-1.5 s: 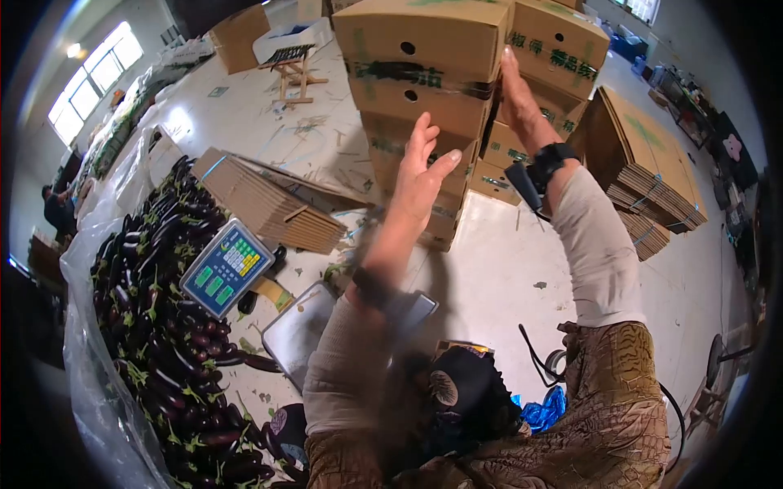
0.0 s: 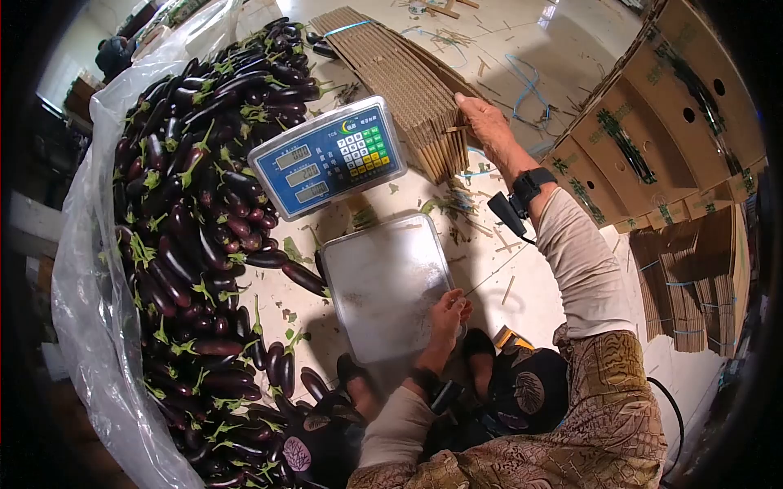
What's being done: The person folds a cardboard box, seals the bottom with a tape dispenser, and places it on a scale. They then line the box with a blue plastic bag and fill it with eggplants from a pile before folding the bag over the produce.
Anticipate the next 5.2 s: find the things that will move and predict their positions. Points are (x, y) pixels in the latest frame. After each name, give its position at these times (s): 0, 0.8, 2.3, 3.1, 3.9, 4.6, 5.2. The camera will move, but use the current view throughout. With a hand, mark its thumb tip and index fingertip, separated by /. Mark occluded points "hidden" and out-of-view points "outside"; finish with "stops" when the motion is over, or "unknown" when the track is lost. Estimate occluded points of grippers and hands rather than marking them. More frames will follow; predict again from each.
folding cardboard box: (447, 76) (439, 78) hidden (397, 415) (421, 405) (406, 441) (416, 424)
left hand: (462, 299)/(462, 291) (466, 301)/(466, 293) (461, 297)/(456, 249) (260, 294)/(252, 254) (292, 364)/(269, 304) (334, 383)/(310, 384) (319, 357)/(320, 349)
right hand: (459, 93)/(452, 101) (476, 95)/(479, 85) (648, 440)/(656, 424) (414, 487)/(416, 434) (495, 335)/(504, 316) (409, 356)/(420, 333) (433, 396)/(428, 362)

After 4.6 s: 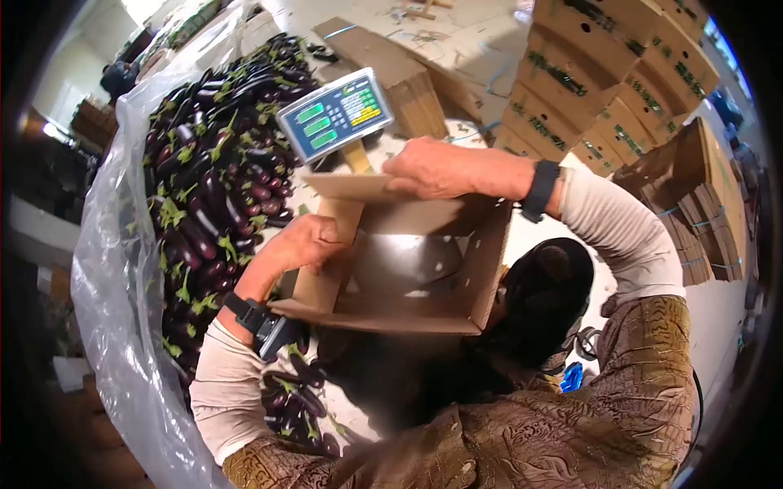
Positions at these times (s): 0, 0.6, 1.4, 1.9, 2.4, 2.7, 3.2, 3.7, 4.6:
folding cardboard box: (398, 257) (402, 242) (404, 236) (409, 230) (406, 227) (397, 238) (391, 237) (402, 233) (399, 240)
left hand: (342, 248)/(321, 249) (330, 230)/(331, 231) (300, 210)/(293, 195) (334, 207)/(318, 190) (327, 208)/(309, 192) (302, 216)/(286, 202) (319, 194)/(326, 180) (322, 196)/(322, 194) (324, 194)/(324, 202)
right hand: (394, 188)/(402, 177) (417, 222)/(408, 192) (386, 247)/(361, 229) (483, 181)/(490, 170) (519, 139)/(518, 123) (440, 203)/(435, 177) (437, 231)/(416, 204) (435, 197)/(442, 161) (521, 296)/(528, 278)

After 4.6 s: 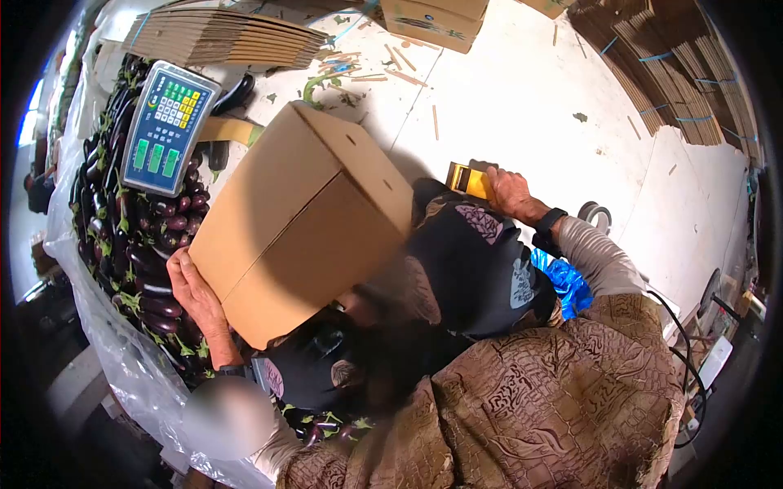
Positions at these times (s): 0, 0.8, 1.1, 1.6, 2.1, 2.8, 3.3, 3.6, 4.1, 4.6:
folding cardboard box: (300, 220) (276, 245) (260, 267) (270, 278) stops
yellow tape dispenser: (472, 181) (188, 127) (201, 253) (200, 271) (205, 274) (206, 266) (206, 274) (205, 276) (208, 299) (206, 303)
left hand: (182, 255)/(193, 253) (180, 261)/(185, 255) (180, 263)/(181, 259) (166, 329)/(171, 300) (175, 322)/(189, 303) (197, 314)/(200, 299) (198, 289)/(214, 280) (198, 293)/(204, 284) (195, 334)/(196, 334) (200, 315)/(206, 316)
right hand: (490, 200)/(493, 175) (211, 248)/(217, 60) (245, 294)/(196, 226) (246, 312)/(190, 252) (248, 309)/(192, 256) (252, 302)/(194, 253) (248, 306)/(190, 260) (244, 310)/(190, 259) (246, 336)/(185, 275) (232, 329)/(184, 290)

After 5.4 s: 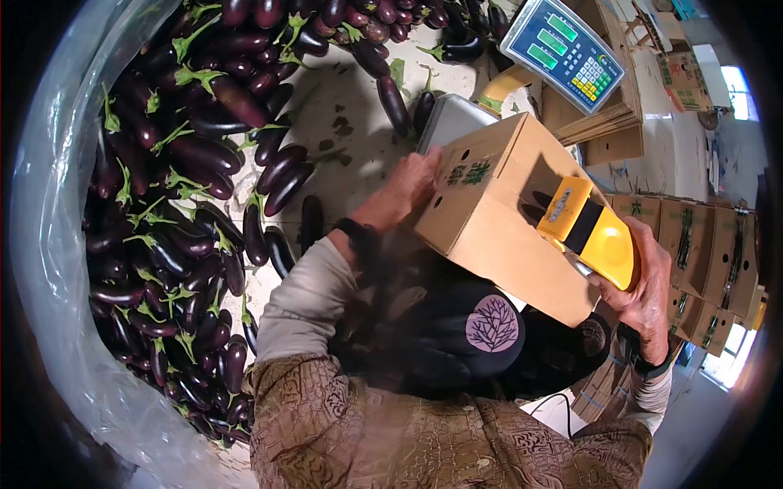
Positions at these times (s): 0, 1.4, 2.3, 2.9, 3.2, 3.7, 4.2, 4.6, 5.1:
folding cardboard box: (508, 214) (542, 232) (575, 254) (560, 228) (560, 232) (570, 235) (569, 239) (569, 238) (577, 245)
yellow tape dispenser: (587, 232) (676, 321) (642, 306) (642, 302) (631, 295) (601, 292) (601, 301) (623, 283) (633, 292)
left hand: (440, 165)/(432, 162) (498, 141)/(528, 120) (619, 235)/(635, 239) (610, 254)/(612, 255) (611, 253)/(611, 255) (611, 249)/(616, 256) stops
right hand: (594, 279)/(616, 226) (629, 323)/(648, 287) (599, 310)/(617, 282) (604, 315)/(624, 289) (591, 308)/(610, 283) (567, 297)/(583, 279) (575, 308)/(587, 292) (589, 283)/(593, 269) (589, 281)/(593, 273)

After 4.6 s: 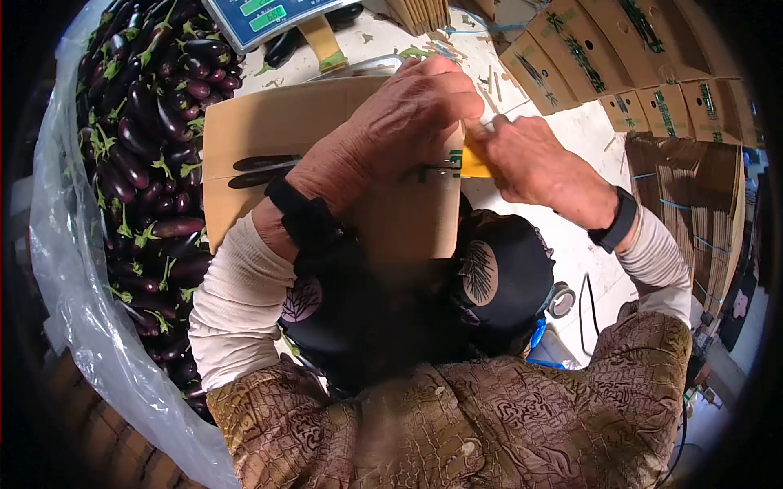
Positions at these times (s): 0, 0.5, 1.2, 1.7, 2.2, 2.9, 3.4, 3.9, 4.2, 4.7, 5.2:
folding cardboard box: (343, 171) (356, 170) (370, 162) (311, 178) (292, 183) (282, 192) (272, 174) (282, 257) (285, 284) (319, 344) (336, 235)
yellow tape dispenser: (475, 159) (495, 165) (530, 189) hidden hidden (512, 196) (512, 196) (512, 196) hidden hidden hidden
left hand: (455, 120)/(466, 115) (464, 118)/(472, 109) (416, 69)/(416, 42) (359, 105)/(355, 61) (200, 111)/(208, 103) (218, 112)/(220, 105) (155, 184)/(185, 183) (192, 219)/(202, 203) (189, 341)/(182, 284) (299, 298)/(239, 245) (276, 241)/(282, 193)
right hand: (502, 164)/(493, 145) (488, 168)/(484, 155) (508, 159)/(517, 138) (406, 159)/(416, 71) (392, 133)/(416, 62) (392, 178)/(366, 86) (409, 153)/(394, 150) (567, 159)/(520, 74) (431, 306)/(414, 315) (422, 311)/(438, 240) (447, 173)/(438, 145)

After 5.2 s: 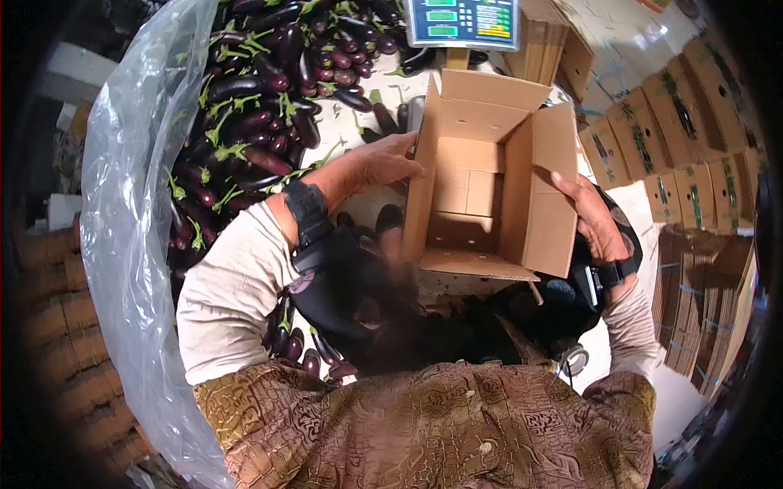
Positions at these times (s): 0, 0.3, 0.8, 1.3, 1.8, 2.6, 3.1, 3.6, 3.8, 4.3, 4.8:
folding cardboard box: (487, 177) (504, 171) (504, 192) (503, 192) (488, 178) (449, 171) (472, 176) (494, 175) (496, 182) (477, 180) (474, 184)
dark purple eggplant: (385, 119) (385, 119) (375, 102) (378, 163) (335, 175) (335, 175) (335, 175) (352, 170) (337, 142) (319, 168) (334, 175)
dark purple eggplant: (404, 116) (404, 116) (384, 152) (365, 187) (332, 199) stops
left hand: (431, 169)/(435, 146) (394, 179)/(403, 169) (397, 117)/(411, 101) (368, 182)/(365, 161) (415, 156)/(406, 149) (384, 172)/(394, 131) (407, 185)/(422, 183) (349, 180)/(340, 167) (346, 158)/(329, 140) (322, 186)/(310, 160) (331, 193)/(318, 162)
right hand: (553, 175)/(545, 163) (574, 170)/(568, 165) (558, 162)/(565, 164) (561, 160)/(572, 164) (567, 164)/(574, 169) (559, 147)/(558, 150) (535, 164)/(541, 143) (536, 177)/(536, 158) (537, 173)/(537, 162) (512, 170)/(514, 152) (510, 163)/(515, 149)

